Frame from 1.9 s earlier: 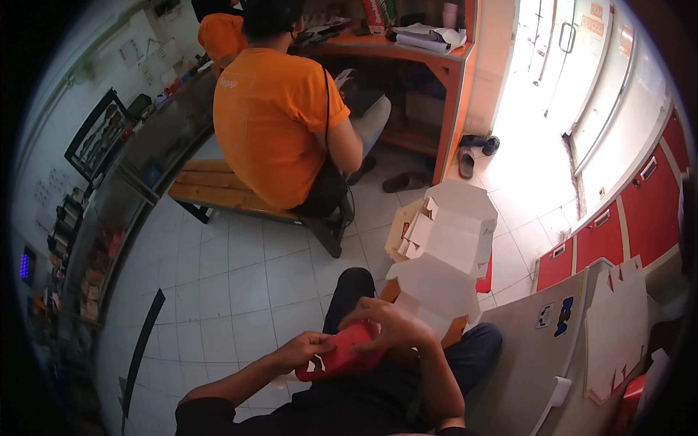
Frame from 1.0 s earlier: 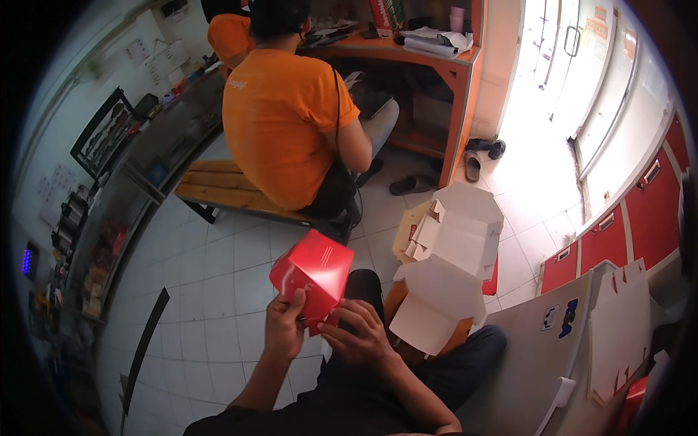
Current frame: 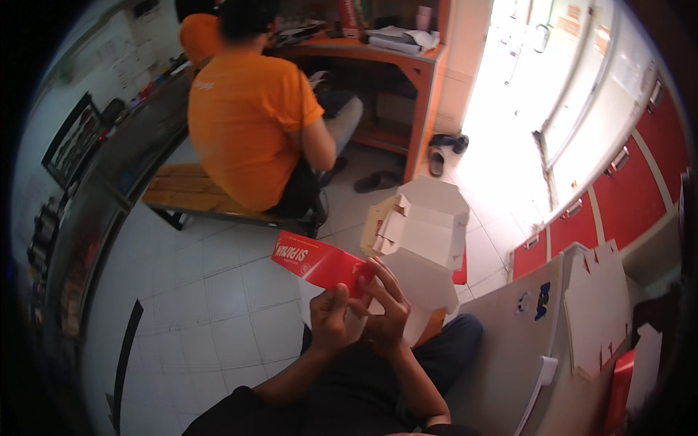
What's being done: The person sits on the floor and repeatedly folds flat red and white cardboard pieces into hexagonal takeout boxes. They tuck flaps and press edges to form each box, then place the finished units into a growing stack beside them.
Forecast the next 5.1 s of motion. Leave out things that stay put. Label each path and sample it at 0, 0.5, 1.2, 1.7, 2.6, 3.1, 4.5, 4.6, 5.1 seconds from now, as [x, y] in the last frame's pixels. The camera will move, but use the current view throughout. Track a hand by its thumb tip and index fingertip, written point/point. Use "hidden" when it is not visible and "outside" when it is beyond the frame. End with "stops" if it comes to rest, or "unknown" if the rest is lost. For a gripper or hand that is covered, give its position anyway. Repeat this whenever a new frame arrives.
red and white cardboard takeout box: [329, 278] [377, 338] [382, 315] [411, 285] [398, 304] [460, 310] [411, 298] stops
left hand: [346, 292]/[364, 301] [319, 342]/[356, 322] [347, 335]/[377, 309] [349, 327]/[337, 252] [372, 348]/[380, 311] [359, 327]/[369, 321] [377, 336]/[377, 329] stops
right hand: [348, 301]/[360, 280] [393, 321]/[389, 290] [423, 290]/[423, 277] [403, 353]/[456, 296] [409, 338]/[435, 301] [457, 328]/[462, 322] [438, 304]/[449, 291] [439, 305]/[450, 291] [381, 336]/[386, 323]

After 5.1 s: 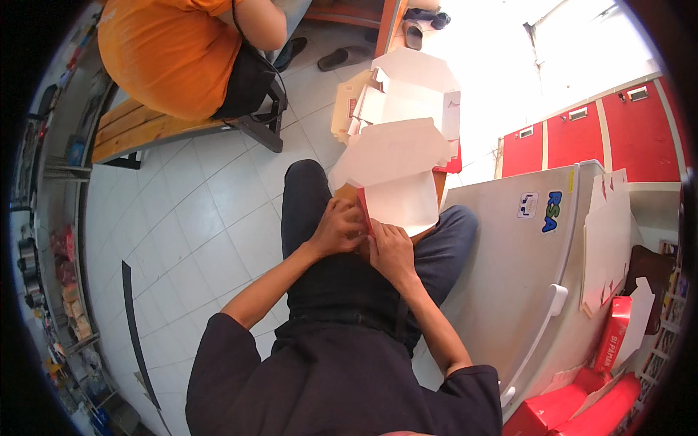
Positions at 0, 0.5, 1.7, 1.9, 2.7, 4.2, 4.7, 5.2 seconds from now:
left hand: [366, 240]/[362, 231] [369, 234]/[362, 207] [373, 230]/[364, 194] [374, 232]/[362, 195] [344, 174]/[343, 179] [349, 168]/[342, 176] [342, 182]/[342, 179] [346, 183]/[346, 179]
right hand: [369, 239]/[372, 222] [366, 198]/[375, 204] [365, 199]/[372, 202] [360, 197]/[370, 198] [420, 193]/[417, 204] [421, 184]/[418, 199] [414, 199]/[417, 201] [468, 164]/[464, 166]

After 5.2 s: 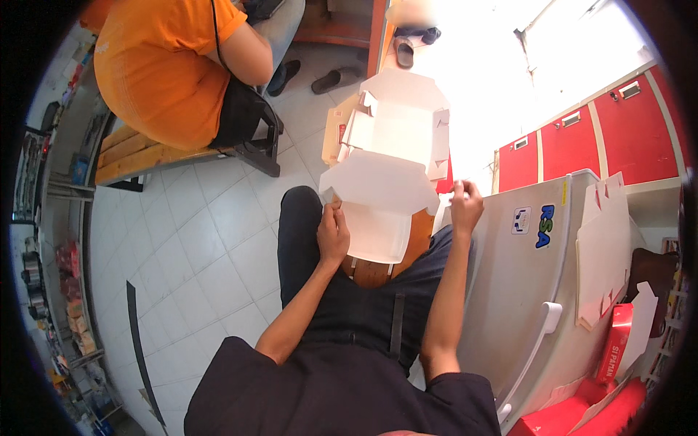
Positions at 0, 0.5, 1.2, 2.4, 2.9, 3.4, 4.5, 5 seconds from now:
red and white cardboard takeout box: [378, 220] [380, 237] stops
red and white cardboard takeout box: [401, 120] [401, 123] [405, 115] [271, 178] [248, 192] [257, 187] [278, 292] [279, 291]
left hand: [338, 209]/[338, 205] [320, 212]/[320, 207] [316, 203]/[320, 199] [289, 202]/[295, 186] [277, 200]/[284, 187] [276, 213]/[297, 194] [262, 283]/[254, 252] [268, 285]/[255, 243]
right hand: [459, 182]/[456, 184] [444, 138]/[449, 143] [451, 123]/[454, 122] [317, 254]/[321, 218] [319, 247]/[311, 224] [317, 237]/[316, 210] [280, 284]/[276, 264] [284, 267]/[278, 260]

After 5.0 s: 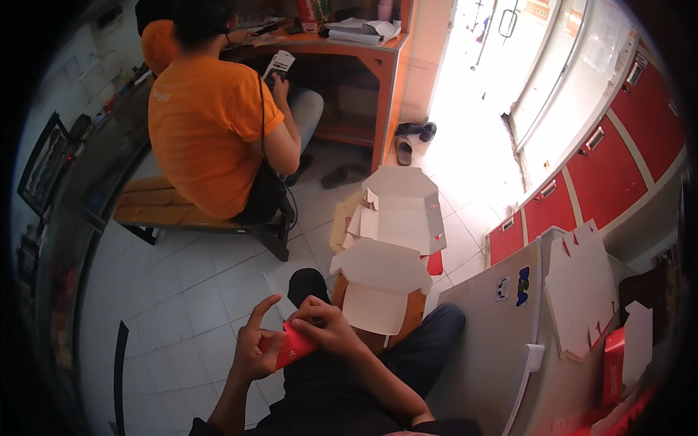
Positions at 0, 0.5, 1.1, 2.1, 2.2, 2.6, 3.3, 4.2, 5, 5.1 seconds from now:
red and white cardboard takeout box: [291, 340] [294, 333] [305, 297] [304, 341] [311, 340] [312, 344] [304, 314] [292, 276] [336, 339] [349, 351]
left hand: [281, 336]/[275, 299] [284, 325]/[279, 285] [234, 334]/[249, 300] [305, 350]/[314, 346] [306, 348]/[315, 349] [303, 338]/[313, 341] [296, 316]/[306, 314] [283, 275]/[302, 267] [290, 340]/[325, 315] [306, 351]/[335, 333]
right hand: [296, 323]/[291, 318] [297, 320]/[293, 314] [353, 289]/[341, 281] [305, 335]/[302, 320] [315, 345]/[307, 327] [318, 334]/[311, 319] [317, 318]/[317, 307] [317, 308]/[314, 283] [355, 324]/[348, 297] [365, 305]/[345, 291]

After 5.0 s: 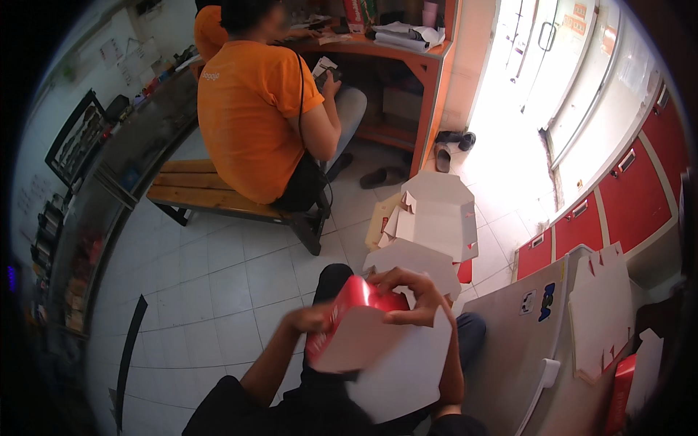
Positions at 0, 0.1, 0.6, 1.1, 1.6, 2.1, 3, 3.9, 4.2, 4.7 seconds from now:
red and white cardboard takeout box: [365, 332] [375, 347] [382, 316] [394, 297] [382, 317] [364, 300] [376, 283] [418, 297] stops
left hand: [320, 329]/[357, 309] [332, 343]/[362, 329] [336, 324]/[363, 318] [360, 313]/[376, 299] [357, 315]/[375, 299] [327, 311]/[347, 291] [350, 336]/[363, 301] [386, 327]/[388, 318] stops
right hand: [387, 320]/[384, 293] [400, 302]/[381, 287] [442, 292]/[452, 277] [473, 287]/[465, 292] [443, 277]/[429, 274] [452, 292]/[439, 280] [435, 295]/[427, 285] [442, 308]/[448, 301] [446, 302]/[454, 286] [448, 298]/[457, 287]

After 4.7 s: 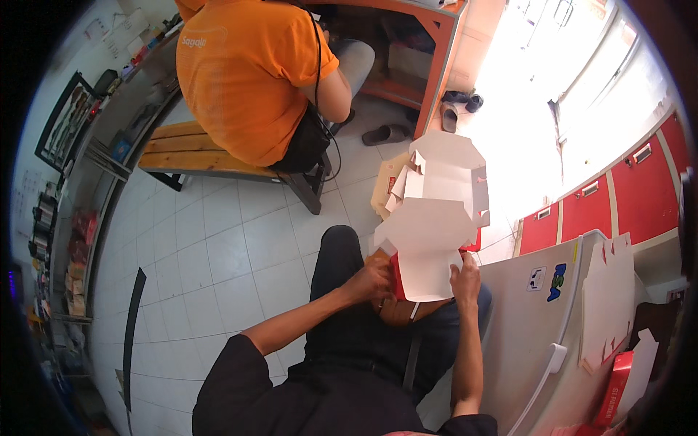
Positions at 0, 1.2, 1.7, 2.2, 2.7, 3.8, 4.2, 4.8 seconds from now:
red and white cardboard takeout box: [425, 262] [427, 255] [421, 253] [434, 256] [435, 255] [403, 255] stops
left hand: [393, 298]/[394, 288] [394, 289]/[396, 271] [395, 291]/[394, 277] [396, 289]/[399, 265] [401, 292]/[393, 258] [372, 237]/[373, 236] [373, 238]/[373, 235] [378, 234]/[374, 238]
right hand: [452, 265]/[462, 254] [402, 297]/[404, 293] [399, 297]/[402, 293] [399, 267]/[407, 266] [402, 265]/[408, 264] [440, 264]/[437, 272] [436, 266]/[436, 270] [440, 256]/[438, 266]

